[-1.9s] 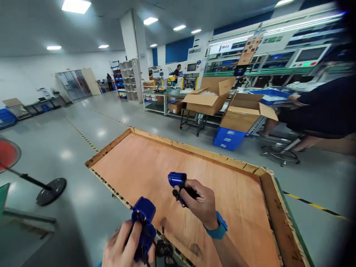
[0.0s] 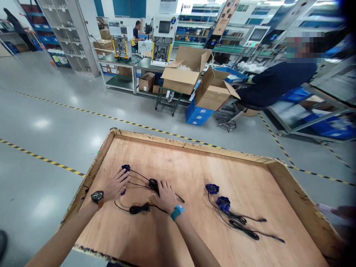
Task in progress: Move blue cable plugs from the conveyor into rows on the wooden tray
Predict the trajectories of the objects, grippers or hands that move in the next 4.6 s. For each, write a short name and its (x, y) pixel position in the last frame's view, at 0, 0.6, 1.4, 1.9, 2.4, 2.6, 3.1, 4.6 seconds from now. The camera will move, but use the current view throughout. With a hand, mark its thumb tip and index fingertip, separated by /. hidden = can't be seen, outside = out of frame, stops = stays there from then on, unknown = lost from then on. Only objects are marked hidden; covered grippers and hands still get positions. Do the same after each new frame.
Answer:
pair of blue cable plugs: (126, 171) (122, 168) (122, 146) (122, 144) stops
blue cable plug: (122, 191) (122, 191) (122, 191) (122, 191) (125, 189) (124, 189) (131, 149) (129, 146)
left hand: (125, 186)/(131, 178) (127, 172)/(129, 163) (128, 148)/(120, 141) (128, 148)/(123, 141) (120, 187)/(133, 181) (115, 192)/(129, 190) (136, 149)/(131, 150) (159, 162)/(161, 151)
right hand: (157, 190)/(158, 180) (148, 155)/(147, 151) (127, 140)/(125, 136) (130, 146)/(129, 144) (149, 210)/(145, 196) (153, 203)/(144, 193) (135, 139)/(133, 135) (208, 205)/(211, 197)

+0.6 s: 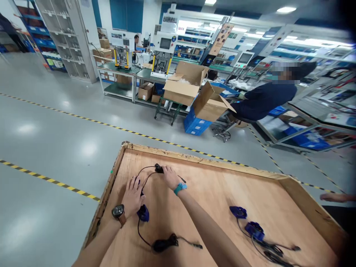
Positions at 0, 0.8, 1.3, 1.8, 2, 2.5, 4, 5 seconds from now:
pair of blue cable plugs: (139, 191) (136, 162) stops
blue cable plug: (144, 214) (144, 214) (144, 214) (145, 220) (142, 219) (146, 166) (144, 164) (144, 164)
pair of blue cable plugs: (247, 222) (247, 222) (247, 222) (247, 222) (247, 222) (247, 222) (247, 222) (203, 223)
left hand: (143, 195)/(144, 183) (141, 164)/(132, 156) (141, 164)/(134, 155) (139, 218)/(154, 209) (132, 224)/(148, 219) (151, 166)/(144, 166) (181, 183)/(182, 170) (202, 241)/(195, 228)
right hand: (164, 174)/(161, 168) (139, 155)/(136, 150) (144, 162)/(141, 159) (177, 249)/(169, 229) (178, 236)/(165, 222) (148, 154)/(145, 149) (245, 238)/(244, 226) (212, 217)/(203, 203)

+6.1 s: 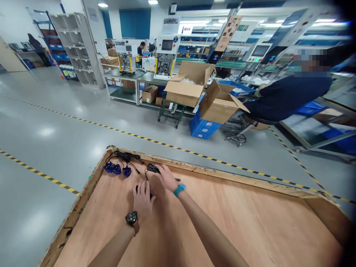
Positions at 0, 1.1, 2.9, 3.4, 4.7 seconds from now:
pair of blue cable plugs: (144, 191) (137, 171) hidden hidden hidden
left hand: (152, 195)/(148, 183) (135, 173)/(132, 162) unknown
right hand: (156, 173)/(154, 165) (140, 176)/(148, 164) unknown

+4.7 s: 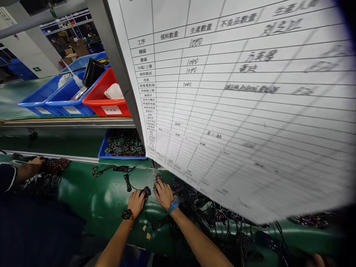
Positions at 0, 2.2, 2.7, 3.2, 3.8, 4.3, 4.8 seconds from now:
pair of blue cable plugs: (145, 192) outside hidden hidden hidden hidden hidden
left hand: (143, 197)/(145, 194) outside unknown

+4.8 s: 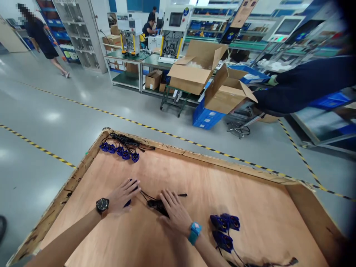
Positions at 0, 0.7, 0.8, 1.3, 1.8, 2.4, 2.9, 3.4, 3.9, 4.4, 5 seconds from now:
pair of blue cable plugs: (129, 197) (145, 161) (145, 159) (142, 159) (148, 159) stops
pair of blue cable plugs: (225, 222) hidden hidden hidden (231, 217) (221, 220) (186, 198) (186, 208) (170, 188) (163, 162) (166, 167)
blue cable plug: (223, 240) hidden hidden hidden hidden (231, 240) (242, 239) (226, 254) outside stops
left hand: (133, 210)/(141, 189) (156, 159)/(147, 151) (157, 160)/(147, 149) (144, 160)/(137, 149) (180, 186)/(180, 167) (224, 215)/(230, 208) (191, 201)/(183, 190) (195, 220)/(195, 199) (182, 196)/(179, 182) (169, 169)/(166, 158) (153, 166)/(151, 153)
right hand: (158, 215)/(158, 196) (149, 149)/(146, 145) (148, 149)/(146, 145) (145, 161)/(144, 153) (221, 227)/(223, 214) (227, 240)/(227, 227) (245, 246)/(249, 236) unknown

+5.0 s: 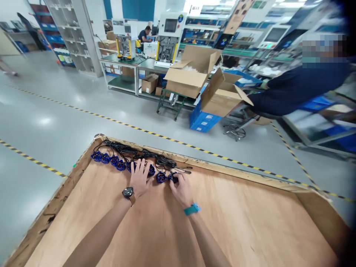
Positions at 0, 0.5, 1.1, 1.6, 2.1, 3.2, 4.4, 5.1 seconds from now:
pair of blue cable plugs: (146, 169) (134, 168) (140, 166) stops
pair of blue cable plugs: (167, 178) (159, 172) (162, 171) (162, 170) (162, 170) (162, 170) (159, 172) (163, 172)
blue cable plug: outside outside outside outside outside (189, 184) (178, 175) (178, 178)
left hand: (153, 177)/(150, 162) (135, 170)/(130, 156) (135, 168)/(131, 155) (132, 164)/(128, 153) (192, 259)/(196, 233) (192, 189)/(191, 187) (157, 172)/(156, 160) (119, 166)/(117, 155)
right hand: (172, 179)/(172, 176) (152, 175)/(158, 165) (144, 171)/(153, 160) (189, 228)/(198, 215) outside (193, 167)/(188, 162) (171, 174)/(169, 162) (154, 182)/(161, 169)

